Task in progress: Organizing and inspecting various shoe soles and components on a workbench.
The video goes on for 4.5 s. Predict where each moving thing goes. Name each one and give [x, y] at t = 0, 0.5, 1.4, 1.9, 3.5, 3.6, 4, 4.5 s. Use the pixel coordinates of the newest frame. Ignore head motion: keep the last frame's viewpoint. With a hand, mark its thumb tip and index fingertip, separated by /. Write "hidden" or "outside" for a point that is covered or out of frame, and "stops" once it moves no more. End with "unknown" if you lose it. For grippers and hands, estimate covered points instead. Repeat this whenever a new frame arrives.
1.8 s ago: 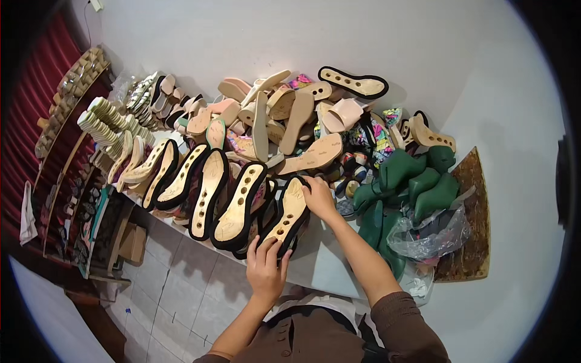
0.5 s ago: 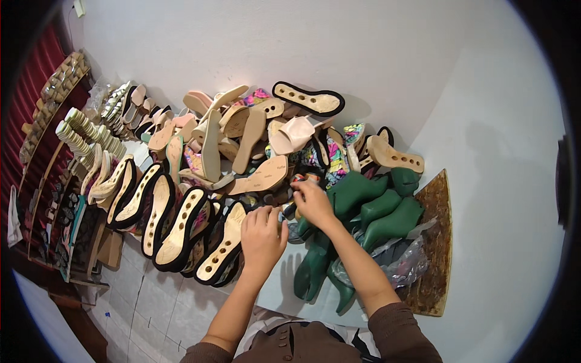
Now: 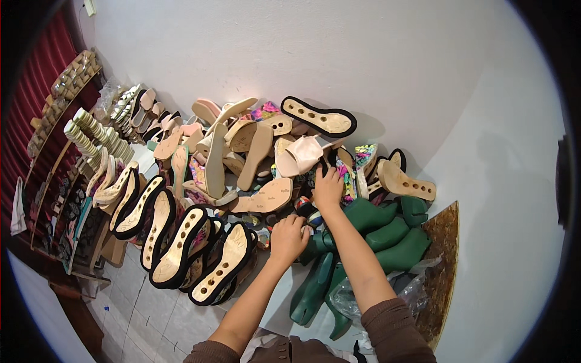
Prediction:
black-edged floral wedge sole: [342, 176] [329, 170] [296, 225] [315, 270] [222, 254] stops
left hand: [307, 228]/[304, 221] [299, 225]/[296, 219] [310, 250]/[282, 210] [279, 290]/[288, 257] [199, 291]/[202, 285] [198, 291]/[202, 286] [196, 294]/[199, 287] [213, 298]/[210, 286]
right hand: [318, 182]/[321, 165] [318, 188]/[332, 163] [326, 254]/[315, 236] [343, 274]/[352, 226] [226, 270]/[240, 280] [226, 270]/[240, 281] [222, 273]/[240, 285] [234, 271]/[248, 279]

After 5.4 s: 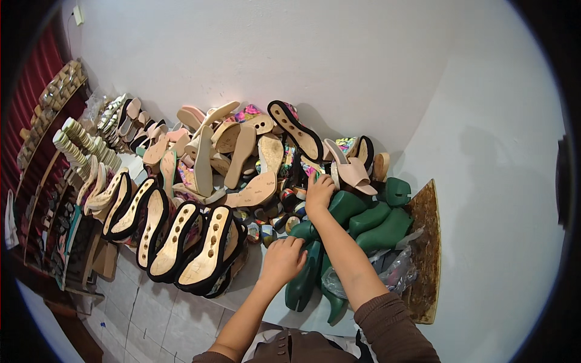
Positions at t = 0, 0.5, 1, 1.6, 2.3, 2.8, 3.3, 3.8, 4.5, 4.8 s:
black-edged floral wedge sole: [313, 172] [311, 167] [288, 216] [273, 275] [266, 276] [276, 288] [275, 299] [258, 284] [259, 276] [253, 273]
left hand: [305, 253]/[301, 244] [305, 257]/[297, 241] [286, 273]/[282, 252] [250, 320]/[253, 308] [241, 318]/[243, 308] [250, 321]/[261, 313] [241, 328]/[251, 318] [243, 326]/[253, 310] [253, 319]/[255, 301] [276, 293]/[272, 277]
right hand: [316, 187]/[317, 174] [336, 170]/[331, 172] [316, 226]/[304, 215] [313, 233]/[314, 224] [300, 245]/[306, 227] [296, 272]/[303, 259] [312, 266]/[316, 259] [278, 257]/[282, 245] [276, 269]/[276, 256] [282, 236]/[279, 226]

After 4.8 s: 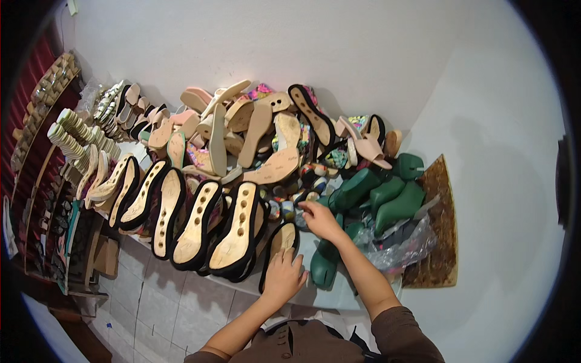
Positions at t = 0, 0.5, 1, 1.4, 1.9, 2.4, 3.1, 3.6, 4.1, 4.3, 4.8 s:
black-edged pink floral wedge sole: [311, 114] [310, 115] [321, 127] [341, 250] [306, 269] [325, 264] [287, 249] [283, 248] stops
left hand: [304, 271]/[300, 254] [320, 196]/[313, 184] [314, 221]/[310, 209] [307, 281]/[302, 248] [282, 301]/[270, 277] [282, 295]/[273, 277] [283, 299]/[269, 275] [273, 292]/[263, 274] [276, 297]/[256, 273] [279, 295]/[255, 270] [292, 290]/[284, 271]
right hand: [305, 212]/[301, 203] [324, 130]/[327, 122] [338, 139]/[335, 135] [350, 220]/[342, 212] [331, 235]/[327, 231] [362, 244]/[354, 237] [292, 283]/[301, 267] [280, 282]/[296, 266] [274, 285]/[294, 268] [276, 283]/[293, 266] [293, 273]/[295, 264]

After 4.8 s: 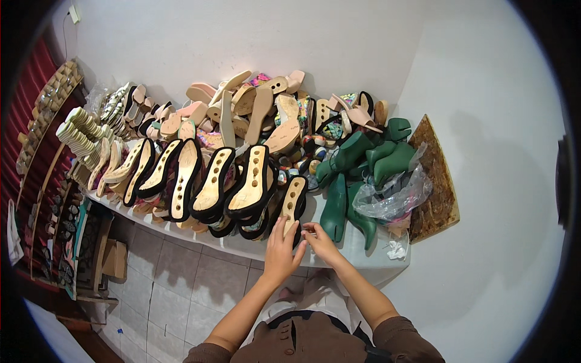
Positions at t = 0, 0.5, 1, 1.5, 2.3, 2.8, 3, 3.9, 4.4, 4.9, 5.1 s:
black-edged wooden wedge sole: [322, 116] [322, 116] [322, 116] [321, 113] [331, 101] [320, 106] [321, 134] [335, 215] [320, 212] [290, 204] [290, 206]
left hand: [304, 242]/[295, 222] [336, 161]/[330, 151] [317, 137]/[312, 130] [319, 135]/[312, 129] [310, 134]/[304, 130] [316, 130]/[308, 130] [322, 158]/[306, 150] [314, 251]/[315, 222] [307, 263]/[298, 226] [290, 247]/[274, 222] [289, 246]/[277, 228]
right hand: [303, 231]/[304, 225] [322, 164]/[320, 159] [317, 143]/[312, 134] [320, 132]/[317, 124] [323, 107]/[331, 97] [326, 155]/[329, 142] [327, 186]/[332, 170] [352, 168]/[348, 163] [340, 165]/[336, 161] [304, 170]/[304, 165] [301, 173]/[302, 167]

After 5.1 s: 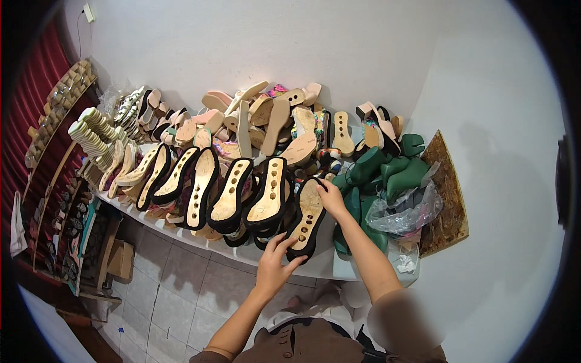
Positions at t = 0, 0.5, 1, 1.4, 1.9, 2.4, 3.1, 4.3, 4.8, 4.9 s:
black-edged wooden wedge sole: [307, 219] [305, 218] [313, 234] stops
floral wedge sole with bare wooden edge: [372, 134] [372, 134] [372, 134] [368, 138] [361, 121] [358, 126] [333, 213] [300, 207] stops
left hand: [304, 258]/[293, 240] [306, 252]/[295, 234] [343, 211]/[336, 197] [368, 185]/[363, 178] [356, 176]/[354, 171] [356, 179]/[352, 170] [322, 234]/[292, 195] [311, 223]/[288, 193] [307, 226]/[281, 194] [306, 228]/[279, 199]
right hand: [316, 186]/[317, 180] [319, 193]/[320, 184] [343, 181]/[340, 175] [369, 148]/[375, 152] [375, 125]/[366, 125] [375, 148]/[369, 144] [373, 194]/[360, 190] [313, 188]/[306, 182] stops

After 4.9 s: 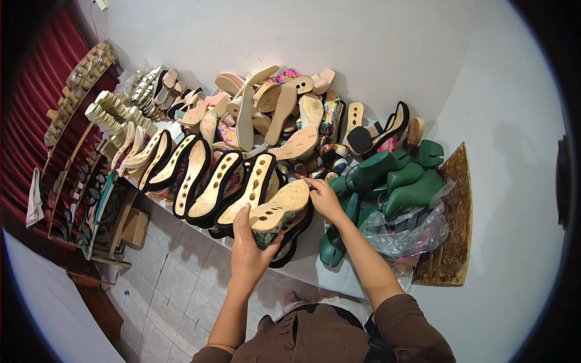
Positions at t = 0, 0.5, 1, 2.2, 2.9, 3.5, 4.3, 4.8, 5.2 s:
left hand: [279, 237]/[249, 205] [285, 233]/[261, 211] [279, 257]/[243, 232] [272, 251]/[252, 236] [287, 262]/[259, 238] [296, 260]/[278, 242] [315, 258]/[298, 253] [380, 169]/[374, 154] [377, 178]/[370, 164]
right hand: [313, 190]/[306, 180] [309, 183]/[307, 174] [305, 196]/[305, 183] [298, 204]/[299, 193] [308, 213]/[315, 200] [308, 231]/[300, 225] [341, 196]/[340, 187] [390, 132]/[395, 137] [393, 131]/[399, 133]

